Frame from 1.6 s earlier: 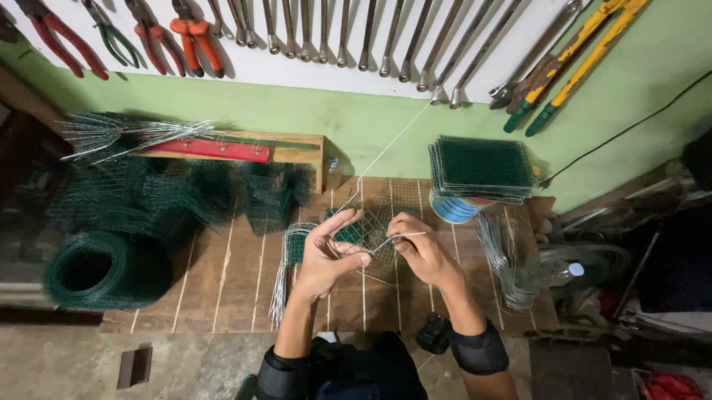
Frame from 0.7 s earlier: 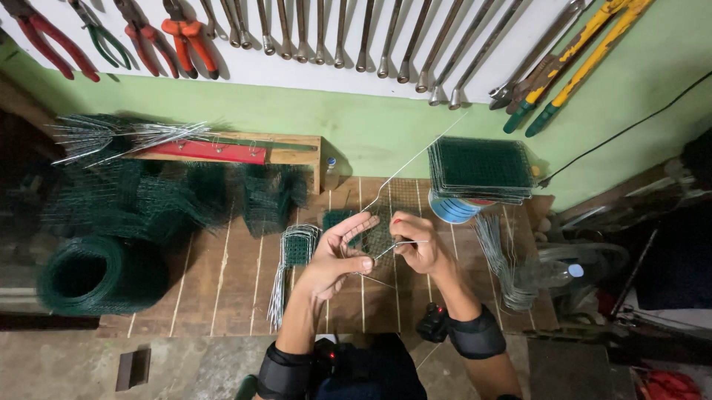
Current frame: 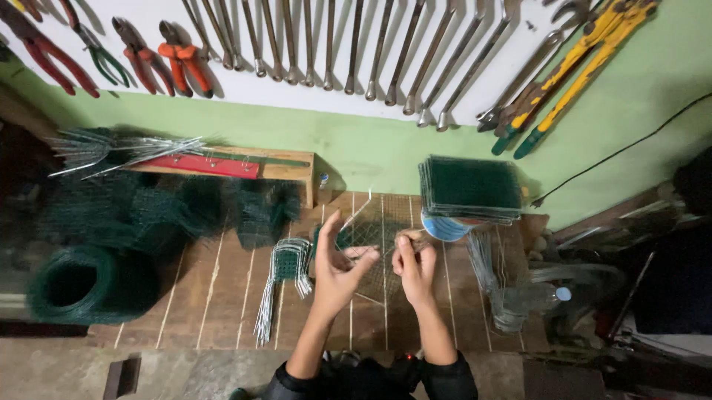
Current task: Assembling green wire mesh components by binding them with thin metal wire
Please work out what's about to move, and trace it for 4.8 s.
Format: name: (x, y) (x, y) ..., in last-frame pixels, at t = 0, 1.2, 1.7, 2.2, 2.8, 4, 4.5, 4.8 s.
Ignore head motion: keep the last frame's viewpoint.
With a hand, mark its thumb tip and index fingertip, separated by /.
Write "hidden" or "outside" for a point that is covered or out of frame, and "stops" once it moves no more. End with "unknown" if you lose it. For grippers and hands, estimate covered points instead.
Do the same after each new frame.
bent silver wire frame: (356, 247) (381, 242) (390, 249) (391, 246) (405, 256) stops
green wire mesh panel: (373, 256) (383, 255) (387, 257) (387, 252) (393, 251) stops
red-handled pliers: (411, 239) (433, 237) (428, 236) (426, 234) (438, 235) stops
left hand: (373, 254)/(339, 214) (367, 240)/(355, 218) (374, 242)/(367, 226) (379, 245)/(374, 233) (388, 253)/(384, 246) (391, 255)/(387, 247) (388, 253)/(386, 242) (384, 253)/(383, 243)
right hand: (402, 239)/(397, 244) (415, 237)/(416, 221) (410, 233)/(414, 217) (412, 229)/(414, 209) (423, 225)/(425, 216) (425, 225)/(426, 217) (425, 223)/(425, 216) (420, 228)/(419, 214)

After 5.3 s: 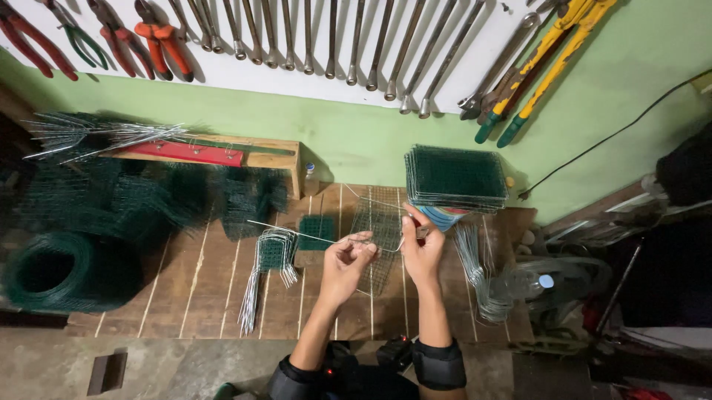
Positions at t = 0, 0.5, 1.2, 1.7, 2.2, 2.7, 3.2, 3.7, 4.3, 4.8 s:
bent silver wire frame: (388, 250) (389, 249) (377, 236) (378, 238) (379, 241) stops
red-handled pliers: (421, 231) (421, 230) (407, 238) stops
left hand: (372, 248)/(373, 247) (371, 246)/(373, 246) (355, 237)/(358, 235) (360, 240)/(361, 240) (362, 243)/(363, 242) (365, 244)/(367, 242) (365, 245)/(368, 247) (364, 246)/(365, 237) stops
right hand: (405, 220)/(404, 207) (406, 219)/(404, 203) (384, 235)/(389, 216) (389, 229)/(402, 204) (390, 229)/(397, 210) stops

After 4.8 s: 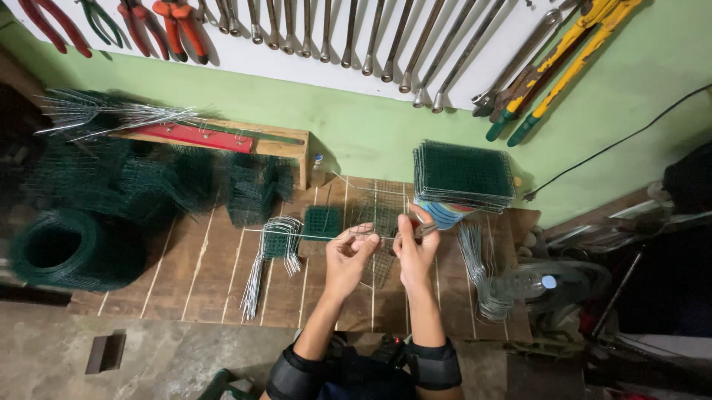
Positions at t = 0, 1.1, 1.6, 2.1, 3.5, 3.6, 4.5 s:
red-handled pliers: (417, 229) (409, 244) (404, 243) (408, 254) (415, 242) stops
right hand: (402, 218)/(407, 207) (398, 239)/(389, 229) (398, 241)/(391, 231) (387, 240)/(396, 229) (389, 237)/(393, 232) (388, 238)/(391, 232) (394, 233)/(401, 229)

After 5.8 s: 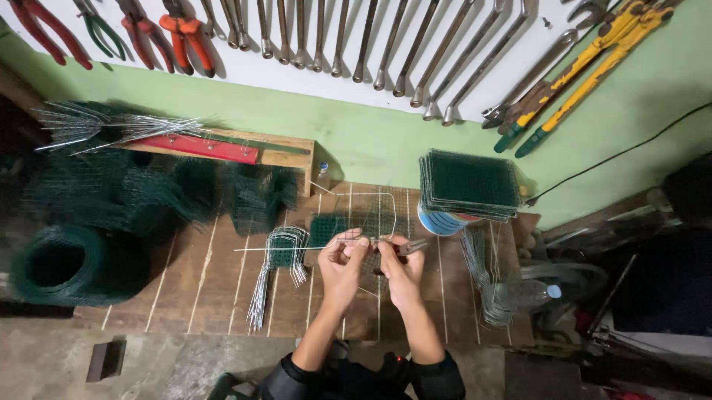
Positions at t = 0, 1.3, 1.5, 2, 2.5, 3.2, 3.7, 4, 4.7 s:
red-handled pliers: (405, 249) (397, 243) (397, 244) (378, 246) (377, 245) (379, 247) (387, 232) (388, 229) (395, 222)
right hand: (382, 245)/(381, 242) (378, 237)/(376, 234) (379, 238)/(377, 235) (375, 241)/(369, 238) (374, 239)/(369, 235) (374, 240)/(373, 232) (371, 238)/(378, 224) (368, 241)/(378, 225) (370, 241)/(385, 225)

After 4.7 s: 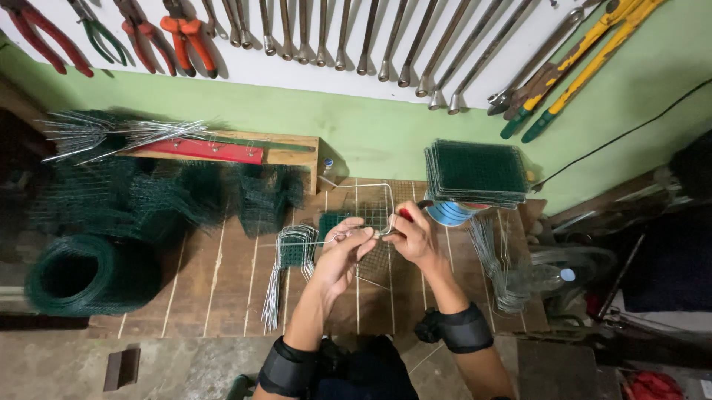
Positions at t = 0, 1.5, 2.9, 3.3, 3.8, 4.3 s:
red-handled pliers: (403, 217) (382, 258) (411, 243) (418, 230) (408, 233) (407, 234)
left hand: (365, 232)/(360, 221) (372, 236)/(356, 242) (378, 237)/(369, 225) (378, 242)/(371, 228) (366, 230)/(350, 200) (363, 227)/(360, 217)
right hand: (378, 236)/(392, 221) (388, 241)/(373, 232) (395, 236)/(393, 235) (404, 223)/(399, 216) (394, 230)/(389, 223) (381, 234)/(384, 224)

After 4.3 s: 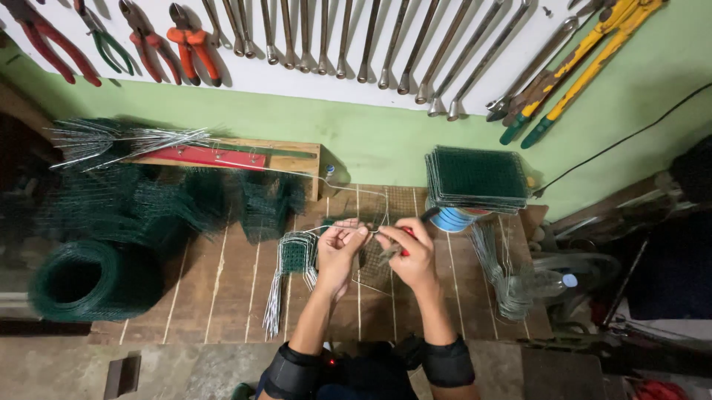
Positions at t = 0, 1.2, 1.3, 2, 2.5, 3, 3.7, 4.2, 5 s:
red-handled pliers: (405, 237) (404, 239) (406, 240) (404, 239) (405, 237) (387, 251) (379, 251) stops
right hand: (380, 238)/(382, 227) (384, 234)/(389, 228) (383, 234)/(399, 224) (383, 234)/(390, 222) (384, 233)/(384, 234) (380, 256)/(381, 238) (378, 240)/(368, 240) (381, 238)/(375, 260) (376, 237)/(369, 251)

